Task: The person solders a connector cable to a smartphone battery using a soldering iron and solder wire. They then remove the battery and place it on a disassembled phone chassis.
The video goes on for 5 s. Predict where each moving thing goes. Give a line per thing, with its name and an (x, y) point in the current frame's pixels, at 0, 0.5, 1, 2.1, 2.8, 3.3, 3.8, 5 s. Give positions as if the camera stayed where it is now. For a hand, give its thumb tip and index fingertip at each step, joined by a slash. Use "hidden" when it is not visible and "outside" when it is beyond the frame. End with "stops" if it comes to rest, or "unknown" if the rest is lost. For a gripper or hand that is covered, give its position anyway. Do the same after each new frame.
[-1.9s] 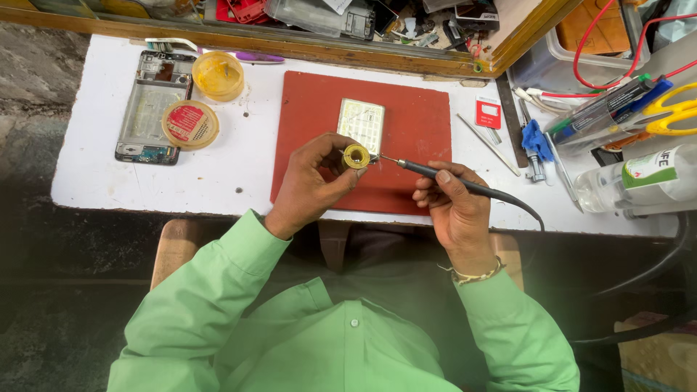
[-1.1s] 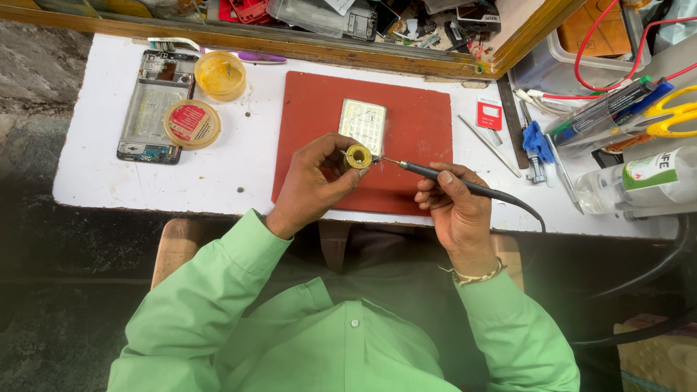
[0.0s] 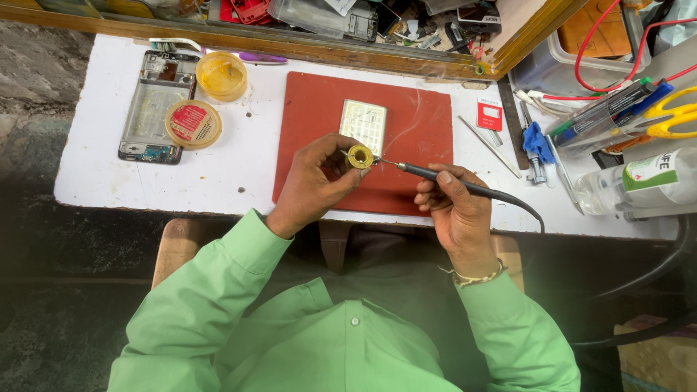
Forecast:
yellow solder wire spool: (360, 157) (293, 133) (259, 142) stops
black soldering iron: (449, 180) (441, 192) (430, 213) stops
left hand: (363, 171)/(361, 153) (303, 142)/(294, 127) (263, 151)/(255, 125) (340, 184)/(350, 163) stops
right hand: (447, 176)/(435, 169) (427, 188)/(426, 178) (405, 200)/(407, 187) (399, 200)/(399, 188) (401, 199)/(401, 189) stops

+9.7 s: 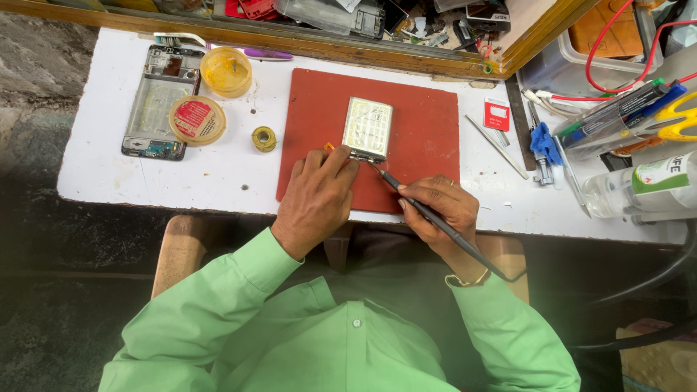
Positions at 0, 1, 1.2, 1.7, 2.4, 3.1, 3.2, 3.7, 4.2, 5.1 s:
black soldering iron: (431, 218) (433, 216) (435, 215) (445, 198) (446, 197) (447, 197) (446, 198) (451, 194) (445, 208) (439, 216)
left hand: (342, 187)/(353, 161) (342, 186)/(353, 160) (342, 187)/(353, 161) (342, 186)/(352, 159) (345, 176)/(339, 154) (346, 176)/(343, 153) (346, 176)/(344, 154) (349, 176)/(348, 163) (349, 172)/(356, 168) (350, 171)/(357, 167)
right hand: (403, 199)/(404, 187) (405, 199)/(405, 184) (408, 197)/(408, 184) (414, 186)/(417, 175) (416, 185)/(420, 174) (417, 185)/(420, 173) (417, 186)/(420, 174) (423, 185)/(424, 174) (416, 195)/(418, 183) (411, 199)/(413, 186)

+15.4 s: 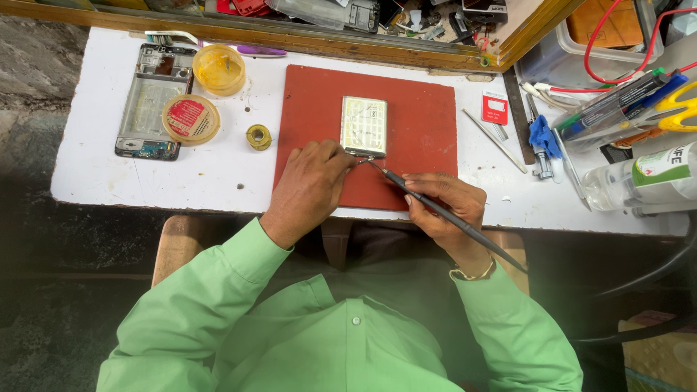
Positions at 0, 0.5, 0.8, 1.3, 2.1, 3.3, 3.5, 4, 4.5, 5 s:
black soldering iron: (440, 210) (439, 211) (437, 212) (405, 231) (411, 230) (419, 228) (418, 228) (425, 225) (451, 202) (445, 202)
right hand: (409, 193)/(410, 181) (409, 193)/(410, 180) (408, 194)/(410, 182) (388, 207)/(395, 194) (392, 204)/(397, 192) (398, 205)/(401, 192) (397, 205)/(400, 193) (402, 202)/(405, 191) (421, 188)/(424, 178) (418, 192)/(418, 180)

